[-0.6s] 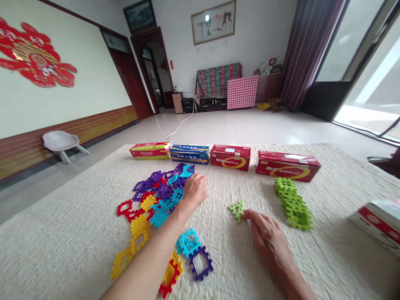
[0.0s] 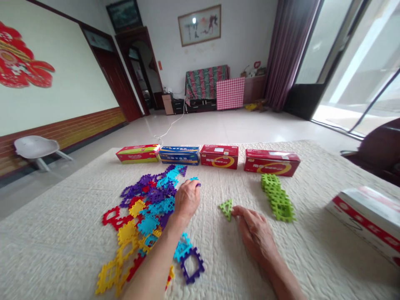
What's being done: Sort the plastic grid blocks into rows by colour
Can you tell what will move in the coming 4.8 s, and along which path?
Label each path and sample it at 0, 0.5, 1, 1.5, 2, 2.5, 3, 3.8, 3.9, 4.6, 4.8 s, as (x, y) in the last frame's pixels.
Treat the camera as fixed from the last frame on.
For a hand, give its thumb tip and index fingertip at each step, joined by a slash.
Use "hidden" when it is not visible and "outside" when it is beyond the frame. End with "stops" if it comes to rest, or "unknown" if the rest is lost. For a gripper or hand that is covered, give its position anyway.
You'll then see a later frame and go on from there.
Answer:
green triangular grid block: (227, 209) (228, 205) (230, 200) (232, 196) (227, 204) (222, 198) (225, 199) (228, 199) (226, 196) (225, 198) (224, 199)
purple square window block: (198, 184) (232, 206) (238, 208) (241, 211) (241, 213) (243, 215) (242, 211) (260, 206) (283, 212) stops
left hand: (197, 187)/(201, 185) (228, 202)/(227, 189) (229, 202)/(231, 192) (230, 209)/(236, 196) (221, 207)/(228, 198) (222, 208)/(228, 199) (231, 207)/(234, 209) (236, 206)/(239, 205) (233, 204)/(236, 202) (221, 201)/(226, 197) (217, 203)/(222, 193)
right hand: (242, 217)/(234, 213) (239, 220)/(239, 202) (237, 216)/(240, 200) (244, 219)/(242, 203) (238, 216)/(244, 202) (244, 221)/(242, 205) (246, 219)/(241, 201) (256, 210)/(268, 196) (274, 212)/(292, 199) (275, 215)/(289, 200) (272, 211)/(279, 198)

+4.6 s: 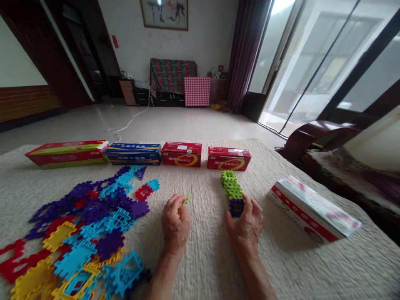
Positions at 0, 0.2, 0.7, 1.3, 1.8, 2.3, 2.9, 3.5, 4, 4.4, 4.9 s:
green triangular grid block: (186, 200) (184, 201) (192, 204) (185, 209) (162, 222) stops
pile of mixed-colour grid blocks: (80, 238) (80, 238) (80, 238) (80, 238) (80, 238) (80, 238) (107, 237) (108, 237) (115, 235) (114, 237) (104, 241)
left hand: (181, 205)/(187, 199) (177, 207)/(183, 195) (183, 211)/(192, 195) (177, 211)/(185, 198) (162, 206)/(169, 190) (152, 200)/(157, 190) (136, 168)/(126, 169) (137, 178)/(135, 175) (156, 172)/(151, 167) (172, 189)/(171, 178) (67, 186)/(72, 184)
right hand: (231, 209)/(242, 194) (228, 208)/(234, 194) (211, 220)/(203, 202) (203, 222)/(192, 208) (198, 225)/(182, 213) (192, 227)/(179, 221) (191, 229)/(176, 215) (189, 229)/(175, 218) (189, 229)/(175, 219) (190, 228)/(177, 216) (186, 226)/(178, 219)

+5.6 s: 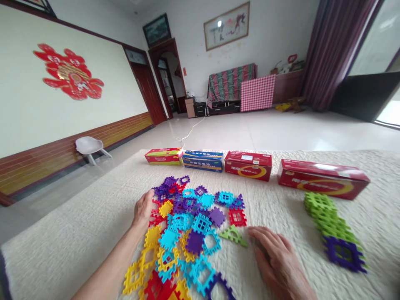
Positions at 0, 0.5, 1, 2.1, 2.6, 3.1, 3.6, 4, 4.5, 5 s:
green triangular grid block: (233, 235) (233, 235) (233, 235) (233, 235) (233, 235) (233, 235) (243, 231) (248, 229) (252, 228) (256, 230)
purple square window block: (344, 254) (344, 254) (344, 254) (344, 254) (342, 253) (282, 233) (271, 229) stops
pile of mixed-colour grid blocks: (182, 229) (185, 232) (192, 229) (191, 215) stops
left hand: (152, 190)/(156, 191) (143, 265)/(144, 227) outside/(171, 243) (272, 273)/(272, 251) (274, 270)/(276, 255) (252, 245)/(261, 238) (238, 234)/(245, 224) (238, 230)/(247, 224) (239, 229)/(248, 221) (243, 232)/(249, 228)
right hand: (257, 246)/(248, 233) (257, 245)/(248, 232) outside/(200, 261) (307, 239)/(313, 226) (329, 244)/(357, 230) (278, 235)/(283, 220) (254, 243)/(249, 232) (260, 241)/(255, 231) (264, 238)/(261, 233) (259, 240)/(258, 223)

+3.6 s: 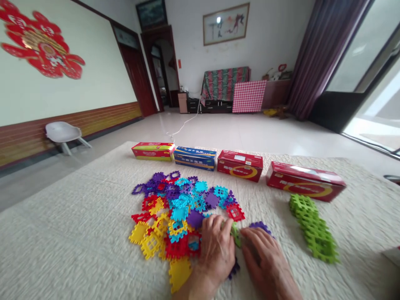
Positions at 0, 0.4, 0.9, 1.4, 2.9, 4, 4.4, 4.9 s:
green triangular grid block: (236, 232) (240, 231) (243, 229) (246, 231) (338, 265) stops
pile of mixed-colour grid blocks: (181, 213) (181, 213) (181, 213) (181, 213) (181, 213) (189, 221) (189, 223) (186, 228)
left hand: (229, 235)/(237, 225) (229, 231)/(239, 225) (232, 230)/(240, 222) (236, 233)/(241, 229) (235, 235)/(245, 230) (180, 180)/(180, 180) (192, 171)/(191, 174) (144, 187)/(146, 192)
right hand: (245, 243)/(240, 232) (251, 242)/(246, 232) (255, 240)/(252, 234) (250, 241)/(250, 224) (303, 251)/(296, 231) (230, 208)/(231, 202) (231, 208)/(234, 197) (228, 210)/(230, 201)

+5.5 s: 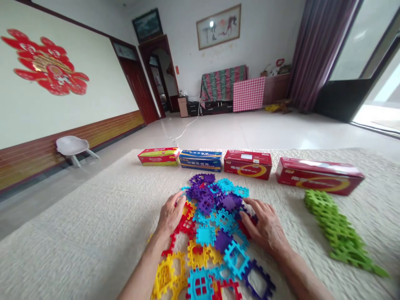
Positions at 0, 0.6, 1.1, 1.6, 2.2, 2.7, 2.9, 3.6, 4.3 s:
pile of mixed-colour grid blocks: (206, 233) (208, 242) (213, 229) (213, 222) (211, 220) (210, 222) stops
left hand: (182, 198)/(183, 194) (190, 268)/(177, 237) (200, 248)/(193, 233) (211, 241)/(211, 227) (219, 242)/(224, 229) (218, 244)/(222, 231) (222, 246)/(226, 233) (225, 248)/(228, 236) (219, 242)/(224, 235)
right hand: (243, 213)/(243, 202) (251, 242)/(260, 222) outside/(232, 247) (246, 264)/(245, 243) (242, 227)/(236, 216) (247, 219)/(245, 207) (255, 216)/(251, 207) (249, 220)/(243, 211) (251, 216)/(247, 215)

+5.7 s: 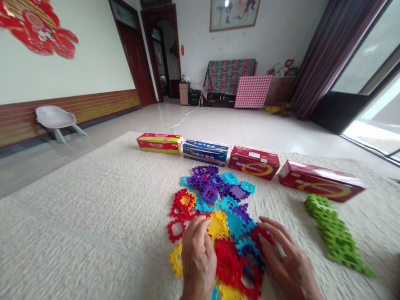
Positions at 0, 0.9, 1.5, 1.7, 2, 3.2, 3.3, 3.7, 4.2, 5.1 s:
yellow solid square block: (216, 225) (216, 224) (227, 224) (223, 231) (222, 232) (271, 215) (271, 216) (271, 208) (282, 209) (288, 225)
yellow open frame block: hidden hidden (220, 237) (221, 238) (221, 239) (268, 214) (268, 215) (268, 207) (271, 210) (272, 215)
right hand: (261, 239)/(255, 227) (222, 223)/(211, 214) (233, 218)/(230, 222) (231, 227)/(225, 227) (229, 229)/(225, 229) (269, 219)/(265, 203) (270, 221)/(263, 207) (270, 212)/(263, 205) (276, 210)/(271, 206) (225, 237)/(213, 219)

